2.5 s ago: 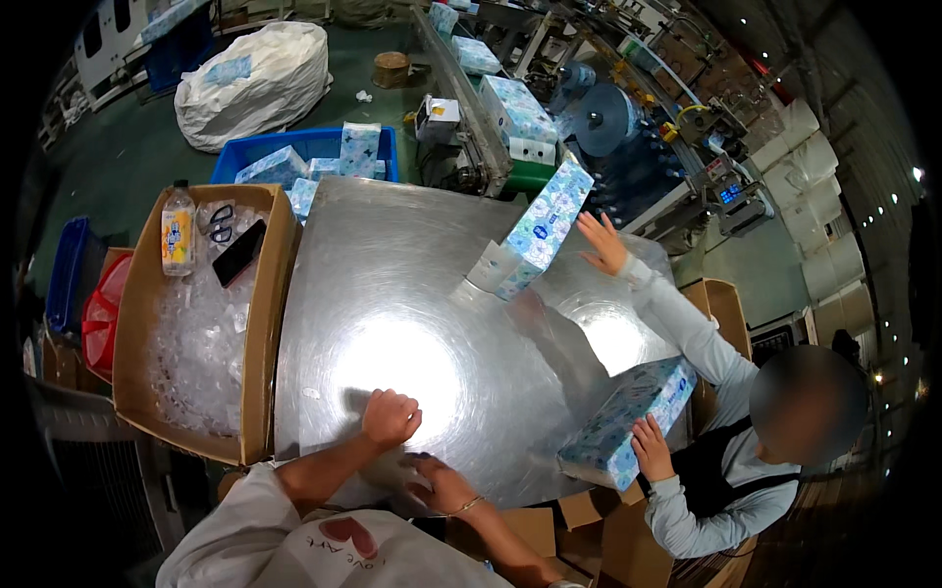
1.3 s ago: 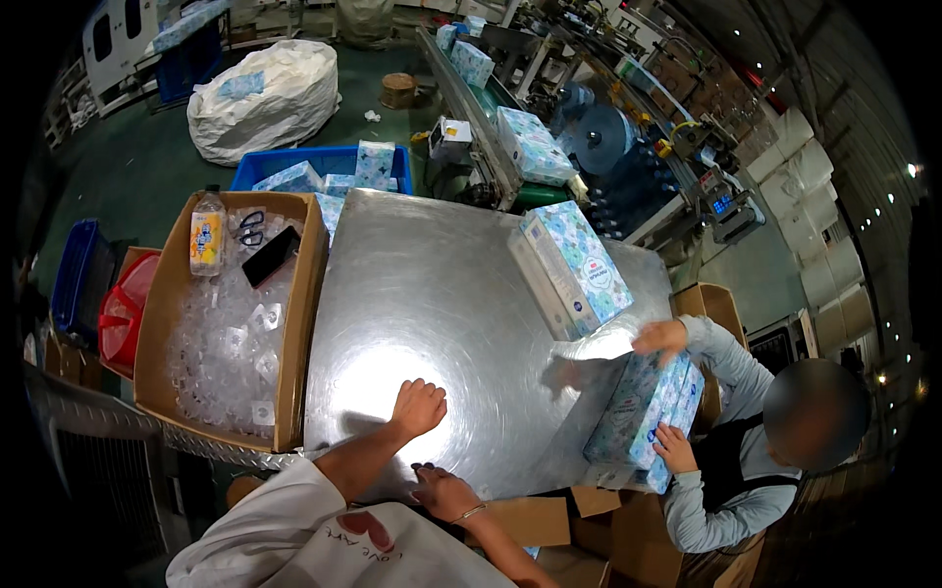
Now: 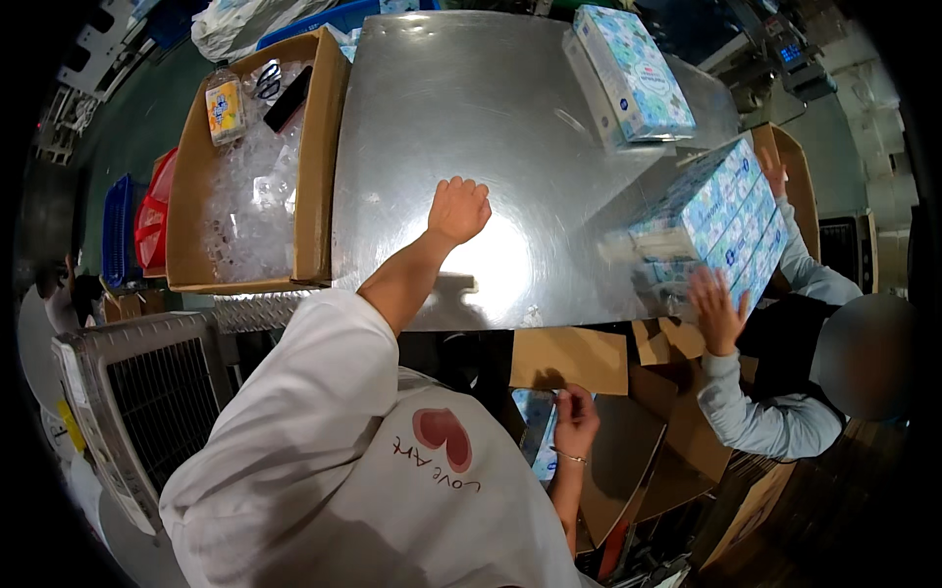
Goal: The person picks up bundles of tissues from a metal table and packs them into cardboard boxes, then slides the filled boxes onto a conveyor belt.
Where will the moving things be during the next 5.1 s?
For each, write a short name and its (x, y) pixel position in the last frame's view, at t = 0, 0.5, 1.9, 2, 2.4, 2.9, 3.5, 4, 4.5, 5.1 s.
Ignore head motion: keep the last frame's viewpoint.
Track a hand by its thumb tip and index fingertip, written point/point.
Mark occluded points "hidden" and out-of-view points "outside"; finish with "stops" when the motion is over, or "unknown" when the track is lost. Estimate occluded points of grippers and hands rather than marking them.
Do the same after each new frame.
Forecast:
blue floral tissue pack: (631, 73) (631, 73) (489, 164) (498, 169) (525, 160) (524, 164) (584, 386) (502, 457) (506, 482) hidden
blue floral tissue pack: outside outside outside (641, 38) (600, 89) (586, 119) (644, 347) (529, 448) (525, 466) hidden
brown MANHUA cardboard box: (581, 434) (581, 434) (581, 434) (581, 434) (581, 434) (581, 434) (581, 434) (581, 434) (536, 480) (550, 503)
left hand: (484, 202)/(480, 200) (482, 206)/(479, 204) (473, 160)/(461, 142) (494, 181)/(475, 151) (522, 169)/(495, 134) (496, 18)/(504, 37) (683, 172)/(683, 140) (592, 413)/(606, 394) (465, 467)/(505, 463) (561, 433)/(586, 416)
right hand: (561, 394)/(566, 389) (561, 330)/(565, 327) (633, 88)/(653, 66) (659, 82)/(687, 56) (631, 148)/(655, 130) (617, 262)/(624, 257) (596, 461)/(587, 448) (498, 484)/(540, 489) (524, 486)/(524, 495) (517, 519)/(518, 525)

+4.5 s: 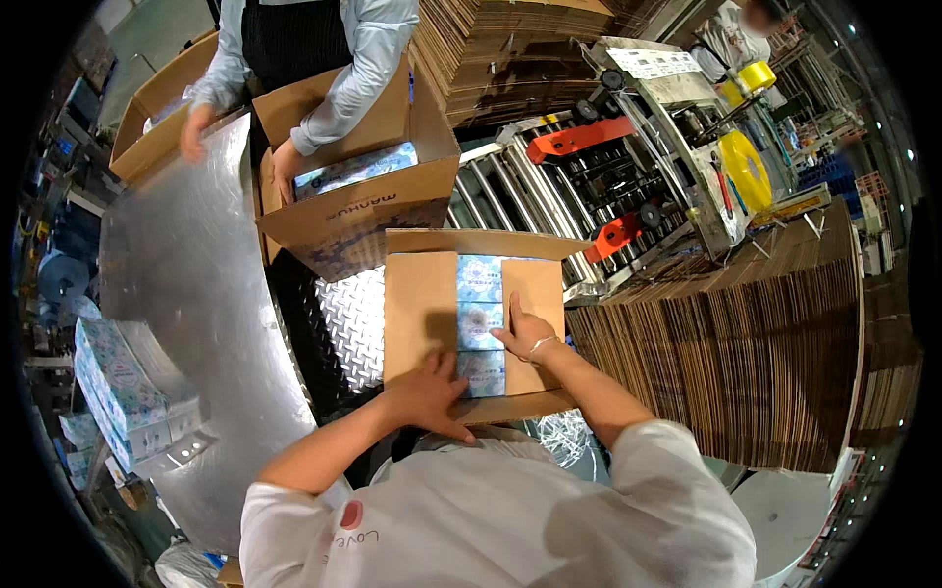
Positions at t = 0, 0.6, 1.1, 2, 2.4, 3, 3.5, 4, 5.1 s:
brown MANHUA cardboard box: (477, 331) (498, 313) (595, 165) (696, 184) (696, 184) hidden hidden hidden hidden
brown MANHUA cardboard box: hidden hidden hidden (862, 329) (874, 357) (872, 152) (461, 334) (456, 325) (500, 313)
left hand: (464, 434)/(460, 379) (418, 317)/(394, 290) (477, 240)/(447, 233) (385, 369)/(380, 369) (401, 318)/(401, 327) (467, 266)/(422, 200) (267, 366)/(253, 353) (250, 360)/(236, 342) (401, 299)/(359, 273)
right hand: (502, 322)/(522, 305) (556, 301)/(569, 290) (542, 187)/(561, 165) (737, 318)/(745, 309) (865, 351)/(873, 345) unknown

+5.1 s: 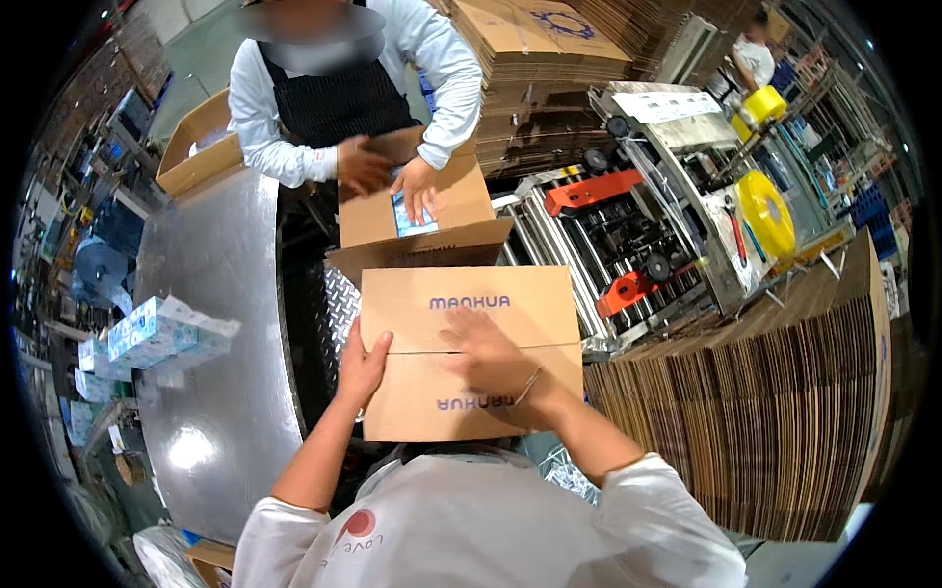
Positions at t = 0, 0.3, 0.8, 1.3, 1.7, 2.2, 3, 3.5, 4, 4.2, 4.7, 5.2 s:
brown MANHUA cardboard box: (471, 353) (389, 340) (506, 335) (438, 363) (410, 360) (325, 415) stops
blue floral tissue pack: (152, 332) (152, 332) (152, 332) (152, 332) (152, 332) (152, 332) (204, 451) (193, 445) (221, 433) (189, 432) (300, 439) (355, 412)
blue floral tissue pack: (100, 357) (100, 357) (100, 357) (100, 357) (100, 357) (79, 394) (185, 501) (158, 496) (164, 484) (134, 476) (260, 475) (335, 454)
blue floral tissue pack: hidden hidden (107, 329) (107, 329) (107, 329) (107, 329) (107, 329) (140, 345) (191, 401) (165, 395) (273, 407) (344, 376)
left hand: (387, 330)/(355, 304) (261, 321)/(254, 312) (352, 328)/(376, 328) (331, 345)/(314, 310) (330, 373)/(319, 365) (142, 331)/(132, 330) (246, 499)/(234, 489) (205, 496)/(209, 498) (214, 485)/(219, 469) (196, 478)/(201, 463) (290, 494)/(294, 483) (269, 577)/(264, 582)
right hand: (452, 360)/(453, 328) (529, 335)/(534, 349) (541, 370)/(542, 373) (556, 356)/(557, 349) (500, 328)/(495, 320) (290, 307)/(281, 259) (167, 384)/(149, 363) (166, 316)/(152, 294) (196, 390)/(215, 392) (174, 389)/(181, 378) (340, 385)/(312, 350) (373, 441)/(349, 398)

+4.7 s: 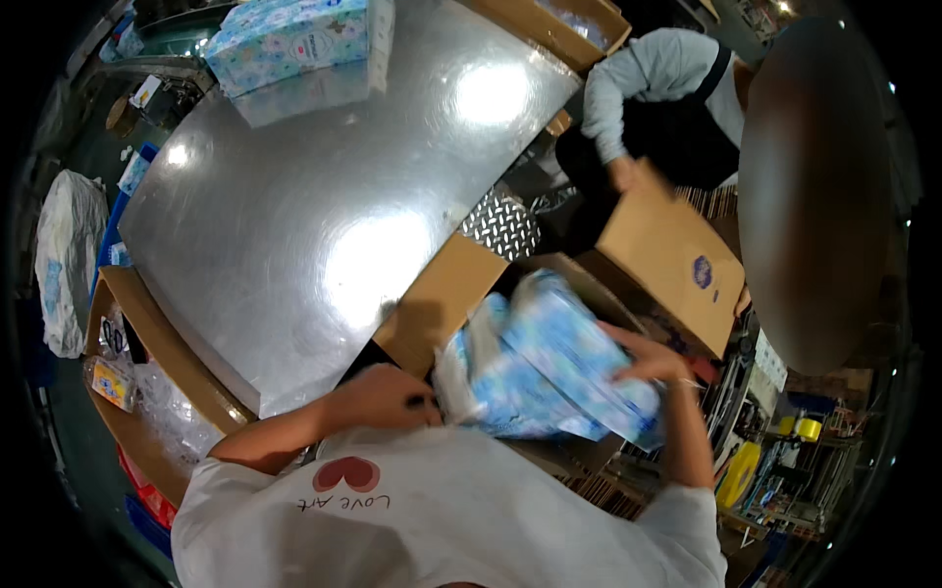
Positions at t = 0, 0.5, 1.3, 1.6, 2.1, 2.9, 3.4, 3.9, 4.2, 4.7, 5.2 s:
blue floral tissue pack: (530, 382) (516, 369) stops
blue floral tissue pack: (581, 353) (553, 343) (537, 341) stops
small clear plastic hook: hidden hidden hidden hidden (155, 348) hidden hidden (569, 374) (576, 382) hidden hidden
left hand: (434, 408)/(436, 392) (177, 373)/(162, 369) (227, 401)/(223, 405) (230, 403)/(223, 403) (149, 368)/(153, 360) (171, 374)/(162, 362) (197, 380)/(203, 383) (203, 373)/(210, 371) (192, 376)/(195, 373) (194, 405)/(194, 408) (220, 404)/(209, 417)
right hand: (611, 383)/(598, 322) (485, 396)/(515, 349) (509, 384)/(518, 364) (514, 383)/(521, 363) (510, 358)/(514, 343) (577, 369)/(586, 364) (525, 416)/(548, 399) (559, 383)/(555, 394) (565, 391)/(574, 365) (536, 390)/(543, 368) (511, 371)/(507, 345)

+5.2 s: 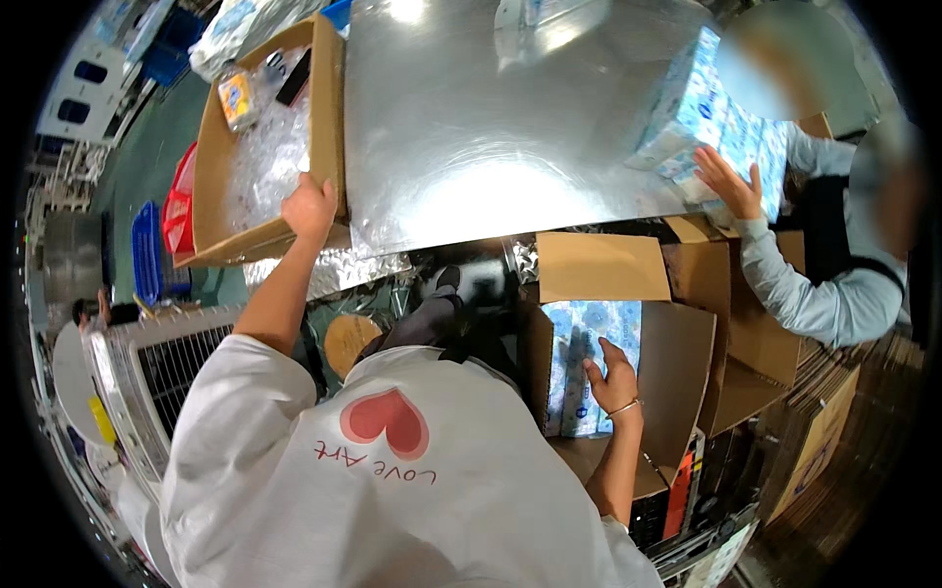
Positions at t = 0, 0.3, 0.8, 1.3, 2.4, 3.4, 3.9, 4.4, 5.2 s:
blue floral tissue pack: hidden hidden outside outside outside outside (486, 61) (414, 109) (548, 349)
blue floral tissue pack: hidden hidden outside outside outside outside outside (441, 62) (624, 356)
blue floral tissue pack: hidden hidden hidden outside outside outside outside (517, 80) (710, 385)
left hand: (328, 183)/(308, 184) (327, 192)/(319, 196) (358, 197)/(342, 181) (355, 197)/(345, 183) (346, 132)/(319, 111) (554, 5)/outside (464, 65)/(483, 48) (396, 105)/(416, 110) (512, 325)/(531, 312)
right hand: (589, 363)/(603, 340) (582, 345)/(595, 317) (503, 245)/(517, 216) (443, 215)/(445, 190) (494, 114)/(489, 96) outside (575, 20)/(581, 56) (541, 92)/(526, 108) (642, 490)/(695, 432)

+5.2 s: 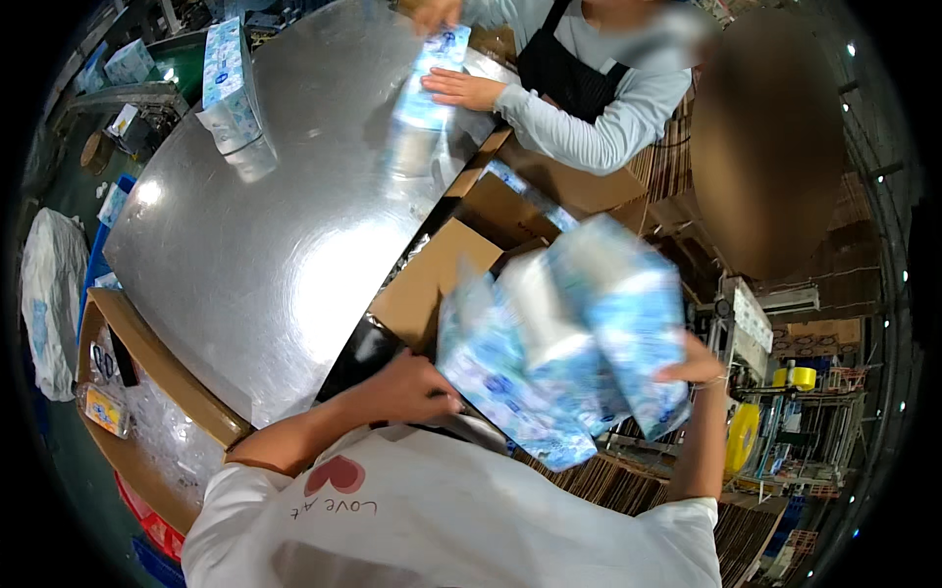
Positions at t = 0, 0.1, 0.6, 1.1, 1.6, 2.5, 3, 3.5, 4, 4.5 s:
brown MANHUA cardboard box: (471, 316) (471, 316) (471, 316) (471, 316) (581, 343) (579, 347) (572, 359) stops
blue floral tissue pack: (503, 385) (503, 409) (521, 398) (524, 388) (524, 388) hidden hidden hidden hidden hidden
blue floral tissue pack: (556, 345) (530, 380) (537, 363) (523, 357) (535, 356) hidden hidden hidden hidden hidden
blue floral tissue pack: (630, 316) (560, 345) (555, 309) (556, 322) (561, 323) hidden hidden hidden hidden hidden
left hand: (465, 395)/(466, 373) (458, 356)/(450, 338) (472, 360)/(473, 334) (507, 295)/(493, 278) (458, 276)/(448, 279) (519, 320)/(511, 283) (500, 313)/(494, 286) stops
right hand: (653, 385)/(645, 318) (590, 388)/(573, 326) (582, 371)/(590, 349) (533, 402)/(560, 357) (606, 388)/(624, 375) (572, 385)/(586, 389) (584, 381)/(577, 392) stops

